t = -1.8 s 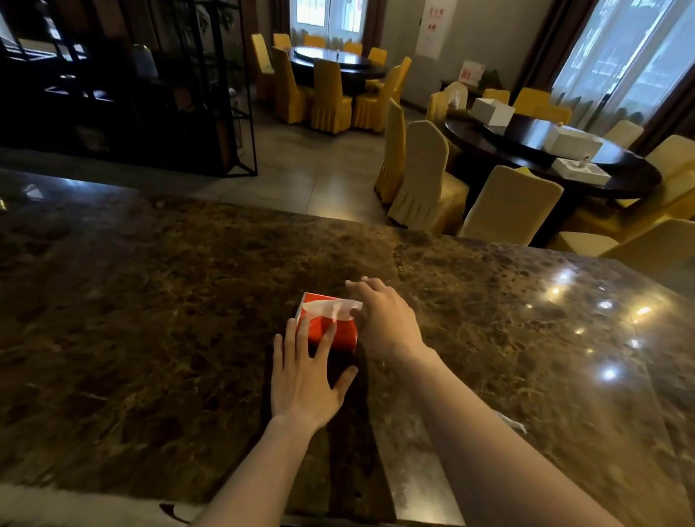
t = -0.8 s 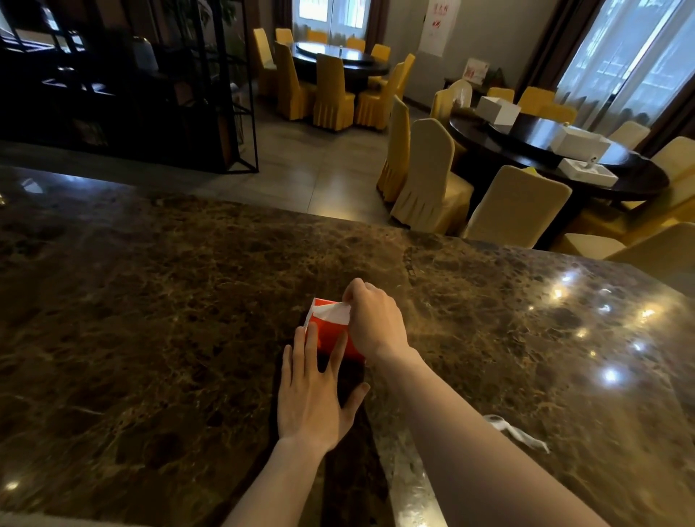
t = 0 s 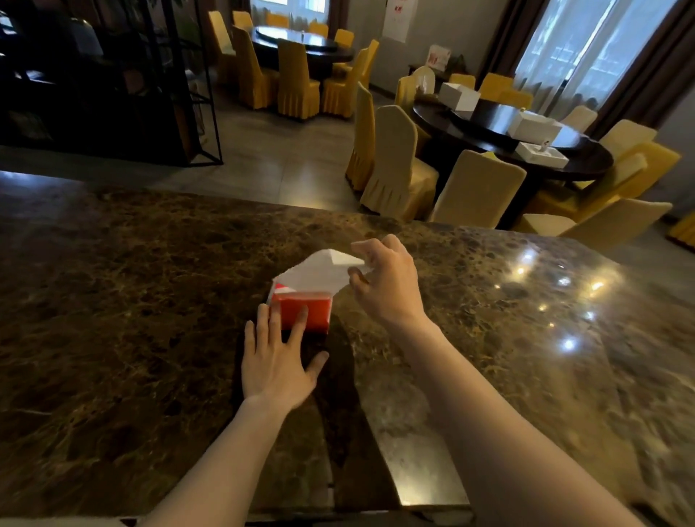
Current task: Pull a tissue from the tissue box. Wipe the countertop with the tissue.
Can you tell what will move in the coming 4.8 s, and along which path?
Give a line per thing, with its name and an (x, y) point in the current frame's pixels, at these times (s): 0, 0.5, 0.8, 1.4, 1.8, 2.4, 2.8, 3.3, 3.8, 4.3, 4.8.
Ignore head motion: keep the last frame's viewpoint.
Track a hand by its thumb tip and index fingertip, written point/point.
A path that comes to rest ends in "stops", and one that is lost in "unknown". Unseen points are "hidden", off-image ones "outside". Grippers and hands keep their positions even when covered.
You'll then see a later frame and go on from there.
white paper tissue: (319, 273) (469, 337) (465, 380) (440, 375) (452, 379) (462, 379) (496, 382) (445, 384) (488, 380) (493, 380) (485, 383)
left hand: (326, 350)/(300, 305) (393, 385)/(373, 337) (399, 393)/(377, 347) (400, 391)/(380, 347) (398, 391)/(379, 347) (398, 392)/(379, 348) (399, 392)/(380, 348) (399, 391)/(380, 346) (400, 391)/(380, 346) (399, 390)/(380, 346) (383, 382)/(379, 345)
right hand: (352, 271)/(353, 245) (507, 349)/(504, 342) (475, 415)/(463, 392) (428, 412)/(420, 377) (455, 393)/(449, 388) (435, 406)/(436, 369) (460, 399)/(473, 368) (450, 402)/(438, 385) (495, 383)/(498, 361) (475, 397)/(474, 361) (471, 399)/(465, 368)

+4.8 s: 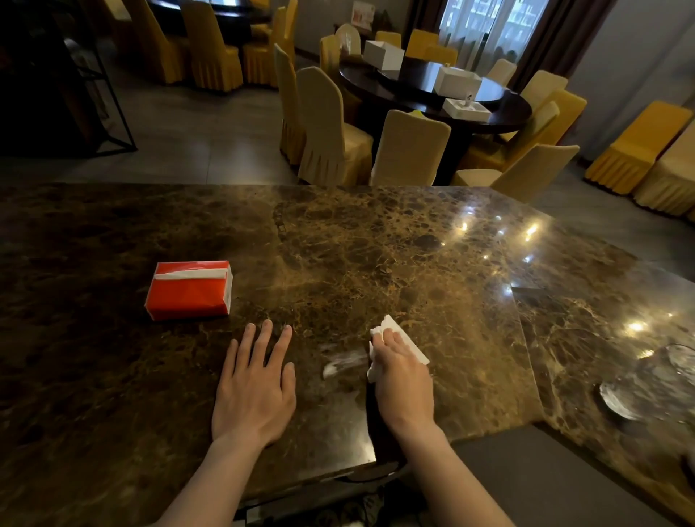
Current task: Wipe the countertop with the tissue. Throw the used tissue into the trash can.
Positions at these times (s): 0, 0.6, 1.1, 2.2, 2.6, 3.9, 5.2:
white paper tissue: (395, 339) (394, 333) (379, 344) (306, 363) (363, 346) (357, 402) hidden
left hand: (289, 357)/(284, 319) (289, 359)/(284, 321) (290, 359)/(284, 320) (289, 359)/(285, 321) (286, 358)/(283, 320) (277, 366)/(276, 327) (252, 387)/(242, 347)
right hand: (382, 357)/(377, 328) (399, 363)/(379, 342) (370, 376)/(354, 341) (310, 380)/(298, 368) (378, 370)/(361, 357) (365, 402)/(354, 388) (281, 514)/(300, 523)

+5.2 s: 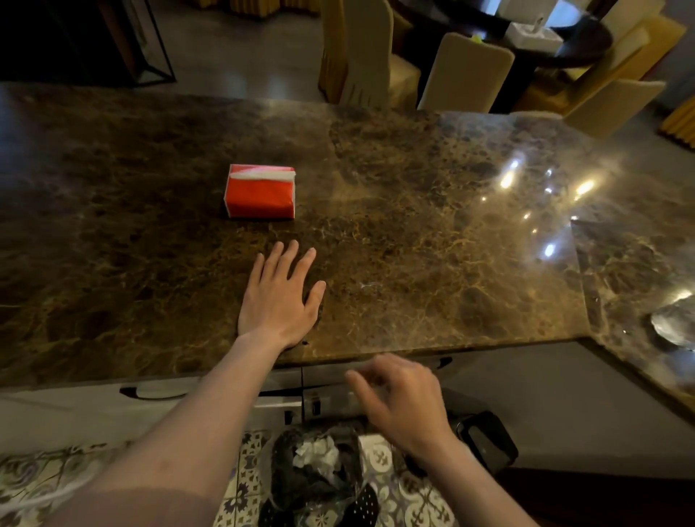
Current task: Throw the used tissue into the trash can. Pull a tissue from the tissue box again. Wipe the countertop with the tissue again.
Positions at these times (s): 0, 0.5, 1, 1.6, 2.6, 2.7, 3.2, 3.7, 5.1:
white paper tissue: (263, 175) (263, 175) (263, 175) (249, 154) (424, 232) (395, 251) (385, 275) (407, 265) (459, 276)
left hand: (320, 278)/(309, 247) (322, 281)/(307, 245) (304, 268)/(273, 230) (306, 267)/(274, 227) (301, 269)/(272, 233) stops
right hand: (350, 371)/(363, 384) (341, 222)/(370, 174) (274, 198)/(298, 157) (269, 146)/(267, 147) (431, 236)/(434, 233) (406, 278)/(405, 260) (361, 300)/(367, 267) (371, 282)/(392, 253) (428, 282)/(437, 258)

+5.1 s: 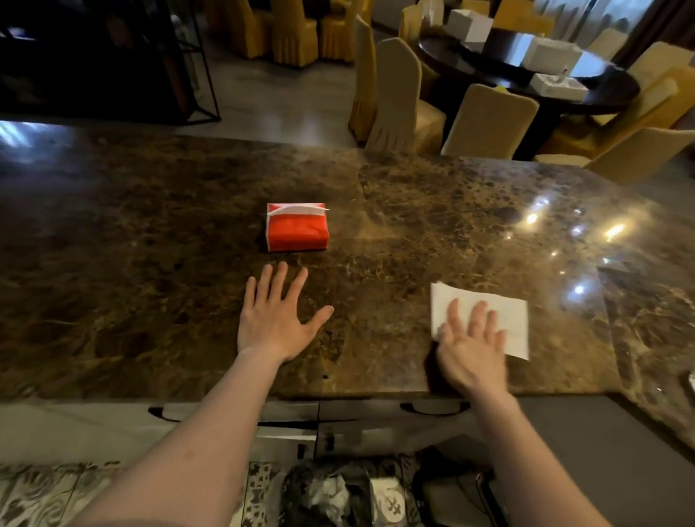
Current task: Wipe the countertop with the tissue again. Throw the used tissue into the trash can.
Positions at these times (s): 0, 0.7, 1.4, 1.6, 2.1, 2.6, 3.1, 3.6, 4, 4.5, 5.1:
white paper tissue: (480, 318) (446, 315) (427, 284) (391, 281) (418, 311) (468, 331) (447, 323) (435, 319) (423, 306) (422, 321) (373, 352)
right hand: (449, 323)/(459, 299) (413, 323)/(428, 297) (403, 298)/(416, 273) (380, 299)/(381, 272) (396, 332)/(404, 300) (439, 342)/(456, 313) (439, 343)/(426, 337) (436, 328)/(429, 302) (426, 315)/(413, 304) (431, 319)/(420, 317) (389, 366)/(366, 332)

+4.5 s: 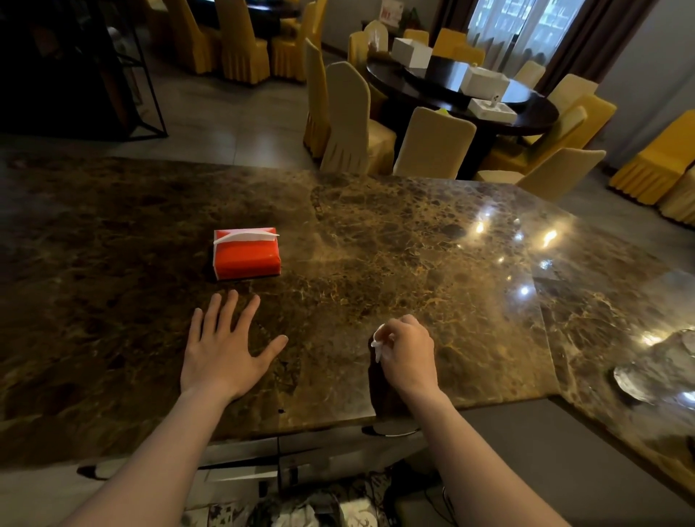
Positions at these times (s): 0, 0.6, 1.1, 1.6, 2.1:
white paper tissue: (378, 342) (328, 382) (288, 498) outside outside
right hand: (387, 339)/(376, 338) (345, 395)/(321, 361) (285, 484)/(289, 485) outside outside/(306, 512)

